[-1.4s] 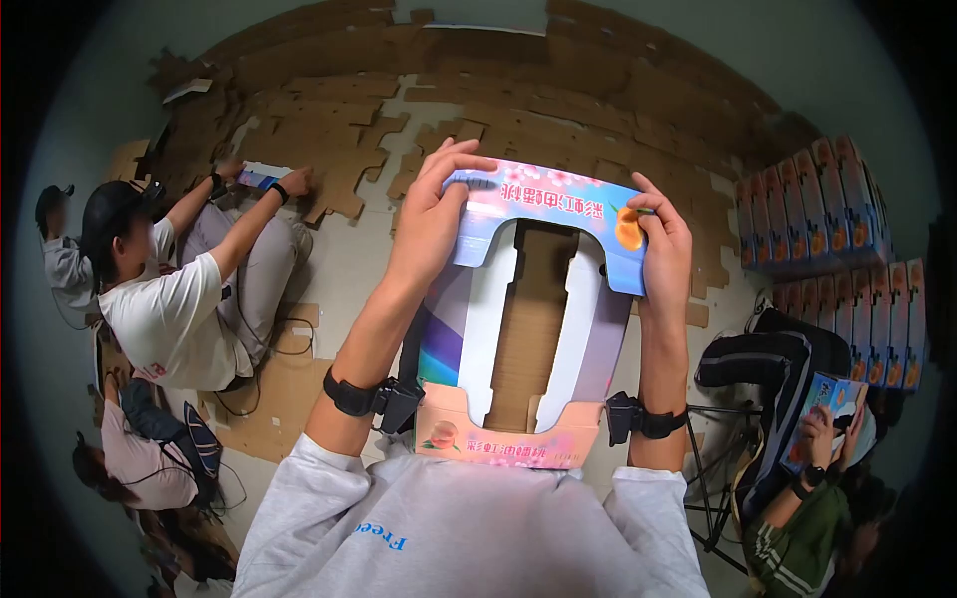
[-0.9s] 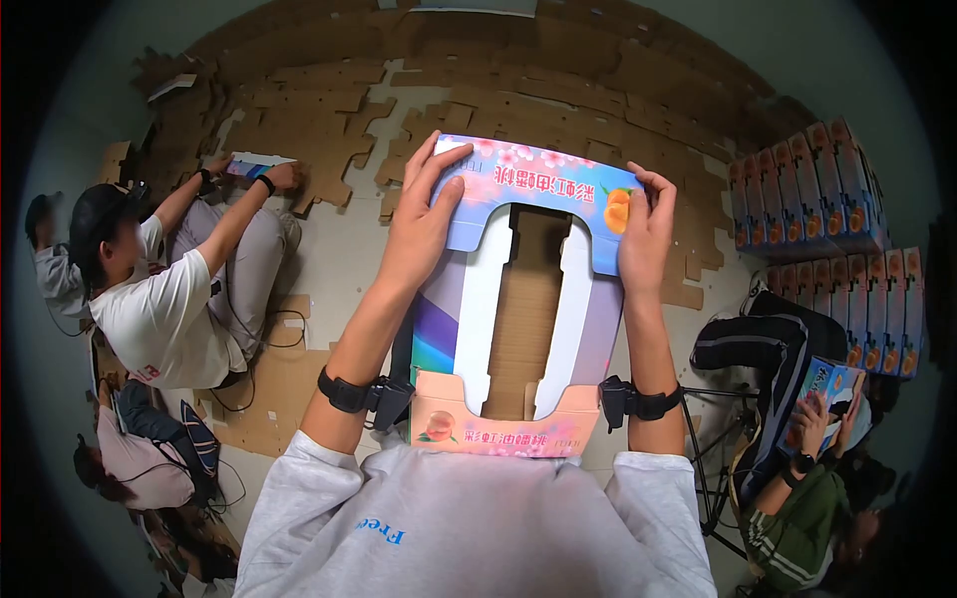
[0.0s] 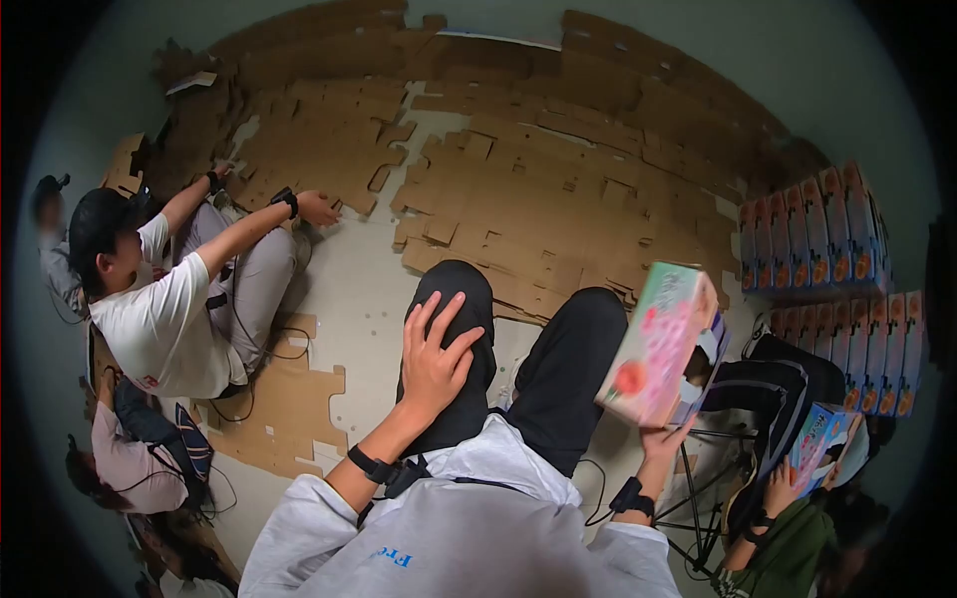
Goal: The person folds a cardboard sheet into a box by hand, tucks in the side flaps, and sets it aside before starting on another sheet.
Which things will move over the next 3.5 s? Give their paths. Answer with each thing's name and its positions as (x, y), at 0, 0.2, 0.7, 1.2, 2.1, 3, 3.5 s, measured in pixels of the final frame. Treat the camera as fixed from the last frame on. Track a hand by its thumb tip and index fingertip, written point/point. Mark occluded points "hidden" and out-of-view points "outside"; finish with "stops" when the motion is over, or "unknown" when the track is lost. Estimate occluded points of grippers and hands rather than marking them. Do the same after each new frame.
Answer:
colorful printed peach box: (664, 347) (664, 395) (650, 409) stops
flat brown die-cut cardboard sheet: (561, 218) (561, 218) (561, 218) (561, 218) (560, 204) (535, 338) (527, 299)
left hand: (465, 349)/(478, 334) (463, 350)/(475, 334) (461, 352)/(475, 334) (442, 357)/(459, 338) (481, 344)/(476, 303) (316, 360)/(360, 367) (365, 437)/(364, 384)
right hand: (695, 409)/(677, 395) (665, 441)/(644, 434) (613, 374)/(603, 372) (592, 325)/(586, 327) (668, 290)/(662, 278) (611, 431)/(621, 400) (546, 458)/(558, 422)

